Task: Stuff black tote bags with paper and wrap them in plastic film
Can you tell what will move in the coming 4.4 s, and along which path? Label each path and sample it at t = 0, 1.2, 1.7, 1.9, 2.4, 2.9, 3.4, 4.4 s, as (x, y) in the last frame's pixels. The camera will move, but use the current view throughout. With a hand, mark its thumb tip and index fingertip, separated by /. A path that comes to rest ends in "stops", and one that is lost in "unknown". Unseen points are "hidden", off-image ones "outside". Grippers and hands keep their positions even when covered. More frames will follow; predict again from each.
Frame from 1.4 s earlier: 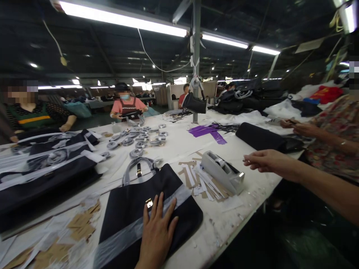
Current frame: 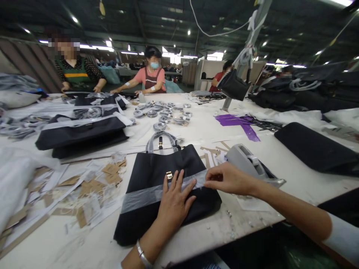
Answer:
right hand: (206, 184)/(210, 186) (212, 175)/(214, 176) (217, 174)/(215, 174) (216, 174)/(213, 174) (212, 176)/(207, 176) (212, 176)/(209, 173) (209, 179)/(207, 169) (194, 193)/(188, 173)

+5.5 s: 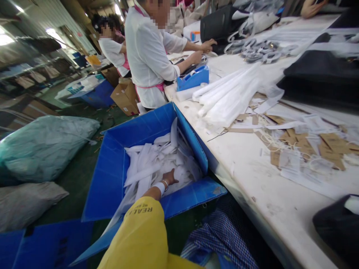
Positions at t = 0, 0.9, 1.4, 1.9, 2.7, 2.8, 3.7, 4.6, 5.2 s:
black tote bag: (340, 232) (340, 232) (340, 232) (340, 232) (340, 232) (290, 197) (285, 205) (279, 208) (282, 213)
white foam strip: hidden (150, 140) (253, 172) (306, 173) outside stops
left hand: (180, 176)/(178, 173) (161, 142)/(157, 139) unknown

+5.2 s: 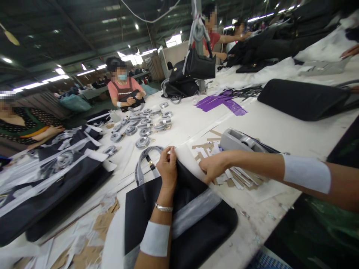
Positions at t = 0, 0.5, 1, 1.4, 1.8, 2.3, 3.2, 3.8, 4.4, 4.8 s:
white foam strip: (190, 162) (188, 159) (194, 166) (198, 171) (201, 173) (199, 174) (197, 181) (203, 178) (200, 170) hidden
left hand: (173, 149)/(174, 148) (173, 150)/(174, 148) (174, 149)/(179, 150) (173, 148)/(177, 151) (174, 149)/(177, 151) (173, 148)/(177, 151) (168, 151)/(181, 157) (187, 151)/(190, 154) (187, 152)/(190, 149) (191, 167)/(193, 165)
right hand: (207, 186)/(213, 180) (190, 170)/(196, 172) (204, 175)/(205, 175) (221, 205)/(210, 199) (236, 199)/(237, 207) (222, 201)/(219, 206) (229, 198)/(219, 205) (217, 190)/(213, 190) (207, 201)/(205, 181) (208, 199)/(203, 179)

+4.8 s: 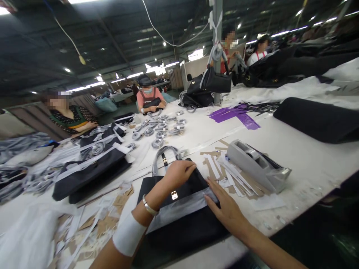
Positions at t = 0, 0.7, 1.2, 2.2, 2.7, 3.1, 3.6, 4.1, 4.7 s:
black tote bag: (181, 211) (187, 204) (187, 204) (187, 204) (183, 199) (182, 199) (178, 210) (186, 203) (191, 202)
white foam strip: (130, 205) (130, 205) (134, 219) (114, 196) (111, 190) (110, 186) (141, 185) (149, 204) (150, 233)
left hand: (196, 167)/(198, 166) (193, 183)/(191, 168) (128, 232)/(117, 215) (73, 229)/(87, 219) (91, 206)/(93, 202) (93, 203)/(94, 201) (128, 198)/(126, 202) (123, 264)/(130, 263) outside
right hand: (207, 197)/(206, 180) (197, 191)/(193, 174) unknown

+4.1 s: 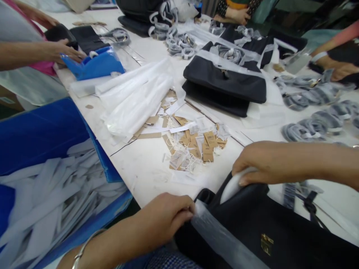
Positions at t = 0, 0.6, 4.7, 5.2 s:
black tote bag: (255, 238) (264, 250) outside (276, 263)
white foam strip: (233, 185) (218, 218) (247, 234) (229, 221)
left hand: (194, 210)/(197, 216) (193, 232)/(194, 226) (204, 250)/(200, 230) (197, 236)/(197, 227)
right hand: (242, 181)/(239, 182) (220, 225)/(237, 231) (260, 225)/(249, 213) (248, 203)/(249, 200)

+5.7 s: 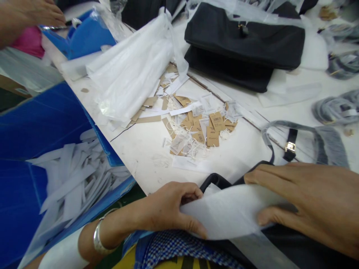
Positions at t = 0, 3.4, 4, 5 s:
black tote bag: (275, 245) (289, 265) outside (283, 265)
white foam strip: (233, 211) (234, 215) (253, 190) hidden
left hand: (207, 234)/(203, 209) (217, 207)/(218, 201) (241, 215)/(243, 189) (266, 216)/(274, 194)

